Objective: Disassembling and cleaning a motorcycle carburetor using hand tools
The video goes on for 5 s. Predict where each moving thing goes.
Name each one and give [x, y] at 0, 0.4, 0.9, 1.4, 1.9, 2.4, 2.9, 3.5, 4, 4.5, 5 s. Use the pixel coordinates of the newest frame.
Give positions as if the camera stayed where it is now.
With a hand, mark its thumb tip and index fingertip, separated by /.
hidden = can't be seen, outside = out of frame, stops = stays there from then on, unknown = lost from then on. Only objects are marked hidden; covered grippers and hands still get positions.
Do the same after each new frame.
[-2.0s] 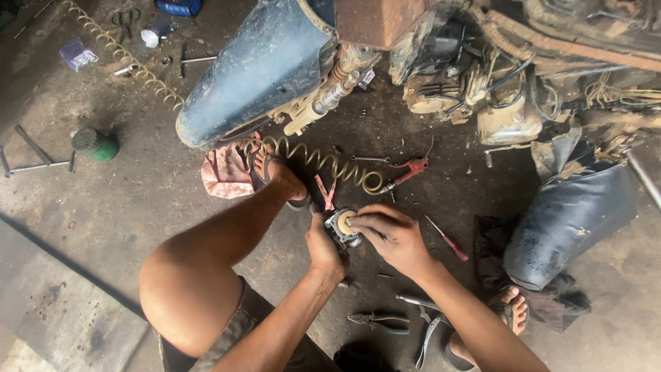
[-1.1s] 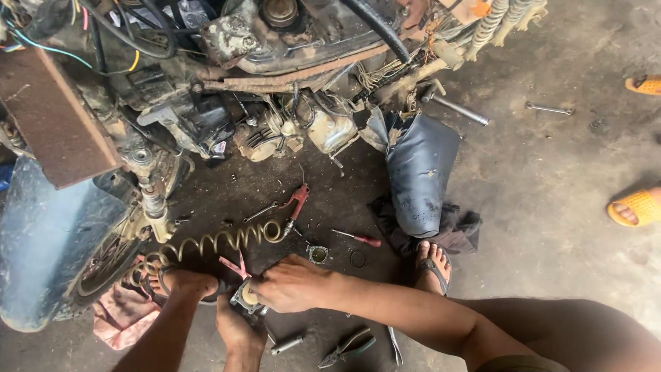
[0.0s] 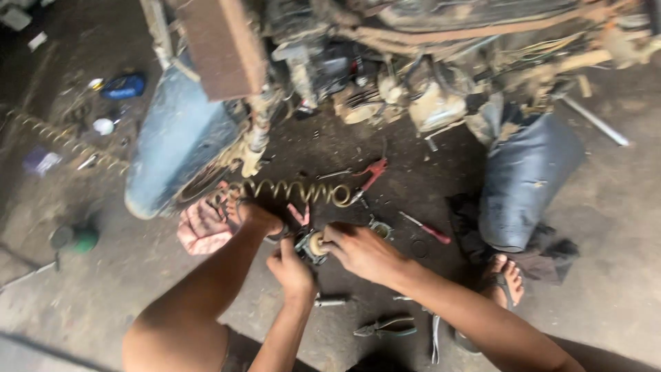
left hand: [291, 227]/[297, 234] [283, 236]/[294, 235] [283, 241]/[293, 246] [290, 238]/[299, 248] [283, 237]/[293, 249] [300, 234]/[305, 242] [296, 232]/[301, 242] [297, 232]/[302, 241] [300, 224]/[305, 232] [293, 234]/[304, 224] [297, 226]/[309, 226]
right hand: [328, 248]/[325, 243] [323, 244]/[319, 243] [325, 252]/[322, 247] [330, 247]/[322, 245] [320, 248]/[321, 248] [325, 247]/[317, 245] [324, 247]/[323, 245] [318, 246]/[322, 239] [320, 244]/[320, 238] [352, 233]/[350, 229] [380, 268]/[386, 267]

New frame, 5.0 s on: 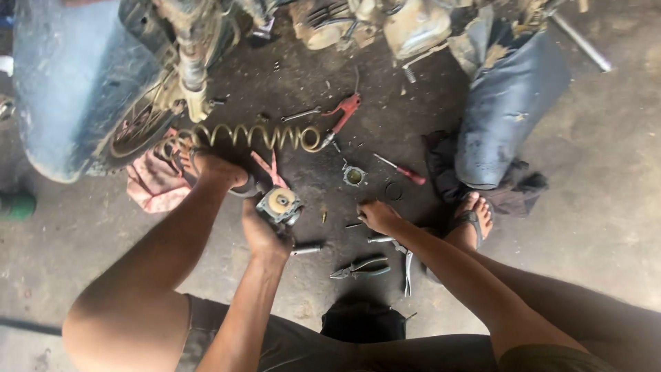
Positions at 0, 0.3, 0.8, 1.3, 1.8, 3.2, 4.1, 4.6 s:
metal carburetor with cream float: [280, 205] [290, 209] [284, 208] [293, 215] [347, 263] [336, 273] stops
left hand: [259, 186]/[274, 184] [271, 191]/[282, 187] [260, 194]/[279, 185] [246, 211]/[258, 195] [358, 286]/[323, 237] [328, 278]/[316, 252] [294, 280]/[284, 277] [309, 281]/[307, 272]
right hand: [357, 217]/[364, 215] [354, 229]/[357, 223] [316, 180]/[318, 174] [323, 201]/[329, 191] [368, 246]/[374, 245] [386, 252]/[378, 238] [425, 196]/[423, 195] [444, 244]/[442, 239]

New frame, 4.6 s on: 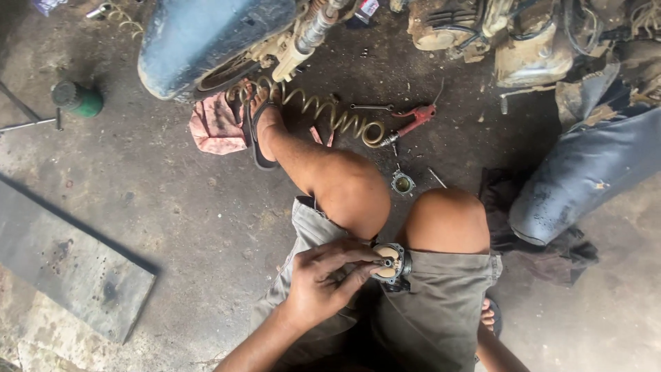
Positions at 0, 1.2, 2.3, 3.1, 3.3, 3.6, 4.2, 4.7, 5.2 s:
metal carburetor with cream float: [389, 263] [394, 269] [391, 270] [393, 268] [394, 269] [392, 268] [389, 265] [386, 262] [467, 181]
green-handled combination pliers: hidden [432, 297] [433, 298] [450, 310] [455, 314] [526, 251] hidden hidden hidden
left hand: [374, 266]/[375, 256] [393, 274]/[392, 266] [390, 271]/[389, 264] [387, 270]/[385, 267] [386, 271]/[386, 267] [375, 265]/[379, 263] [287, 230]/[290, 225] [285, 223]/[287, 211] [388, 359]/[399, 199]
right hand: [464, 277]/[463, 271] [440, 330]/[457, 289] [442, 329]/[453, 289] [447, 340]/[468, 312] [453, 335]/[469, 299] [510, 272]/[521, 257] [513, 258]/[520, 259] [381, 296]/[381, 245] [490, 257]/[438, 175]

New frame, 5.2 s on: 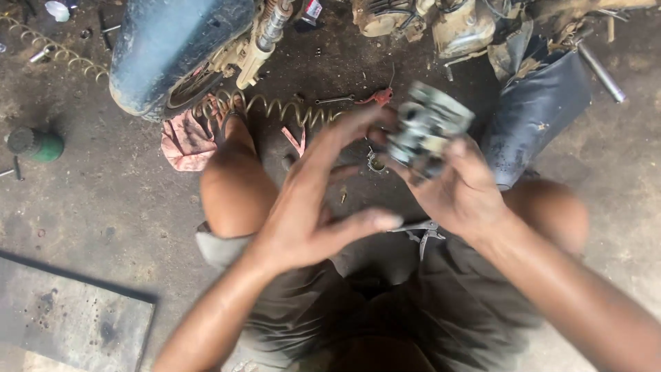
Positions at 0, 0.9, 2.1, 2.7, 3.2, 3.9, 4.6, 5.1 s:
metal carburetor with cream float: [429, 129] [325, 137] [332, 124] [333, 125] [338, 127] [339, 128] [339, 131] [363, 123]
small brass jet tube: [344, 195] hidden [345, 88] [340, 97] hidden hidden hidden [383, 93]
left hand: [393, 224]/[376, 112] [278, 63]/[311, 84] [301, 83]/[322, 89] [301, 84]/[314, 79] [304, 86]/[313, 90] [303, 89]/[314, 92] [313, 86]/[324, 91] [339, 71]/[355, 75]
right hand: [451, 146]/[402, 109] [340, 194]/[346, 190] [354, 98]/[356, 88] [352, 96]/[351, 105] [346, 101]/[348, 106] [345, 107]/[350, 105] [353, 96]/[365, 113] [441, 94]/[459, 112]

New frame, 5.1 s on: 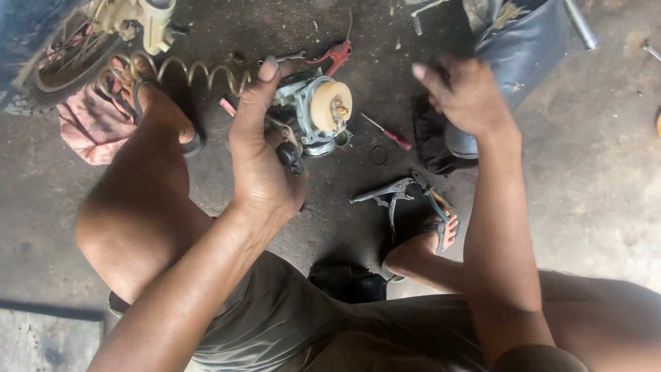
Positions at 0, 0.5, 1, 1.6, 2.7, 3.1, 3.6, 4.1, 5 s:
metal carburetor with cream float: [318, 112] [312, 121] [280, 136] [279, 161] [286, 161] [271, 150] [293, 165] [277, 161] [302, 171]
green-handled combination pliers: [432, 196] [425, 175] [446, 145] [377, 248] [344, 245] [323, 255] [357, 240] [326, 255] [359, 251]
small brass jet tube: [340, 110] [323, 122] [289, 138] [286, 169] [295, 174] [278, 160] [300, 177] [287, 175] [304, 184]
left hand: [267, 69]/[295, 70] [258, 60]/[257, 65] [236, 90]/[252, 79] [243, 120]/[265, 96] [238, 142]/[252, 124] [221, 128]/[247, 113] [263, 129]/[275, 122] [224, 145]/[235, 124] [275, 129]/[290, 134]
right hand: [415, 70]/[437, 94] [421, 176]/[425, 179] [403, 133]/[418, 154] [379, 246]/[366, 250] [344, 240]/[352, 258] [331, 248]/[318, 259] [357, 239]/[367, 253] [329, 252]/[328, 272] [361, 251]/[348, 261]

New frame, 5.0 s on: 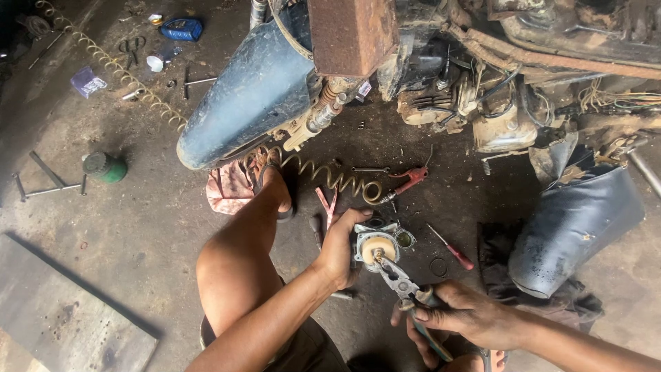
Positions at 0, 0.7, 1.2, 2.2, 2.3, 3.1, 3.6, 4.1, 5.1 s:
metal carburetor with cream float: [377, 246] [377, 258] [372, 249] [376, 255] [377, 256] [375, 253] [375, 255] [370, 249] [339, 227]
green-handled combination pliers: [412, 296] [406, 309] [396, 300] [398, 309] [398, 310] [396, 306] [393, 309] [387, 305] hidden
small brass jet tube: [378, 254] [379, 268] [374, 259] [379, 268] [379, 269] [376, 265] [375, 267] [369, 260] [346, 233]
left hand: [367, 213]/[375, 219] [371, 223]/[373, 224] [363, 216]/[367, 213] [366, 223]/[371, 230] [367, 223]/[371, 230] [364, 220]/[363, 221] [365, 223]/[370, 228] [357, 221]/[362, 220] [314, 195]/[322, 200]
right hand: [411, 314]/[398, 325] [392, 333]/[419, 341] [390, 319]/[387, 339] [383, 335]/[396, 341] [381, 334]/[399, 344] [382, 334]/[391, 336] [376, 334]/[398, 348] [372, 330]/[386, 335] [414, 320]/[426, 323]

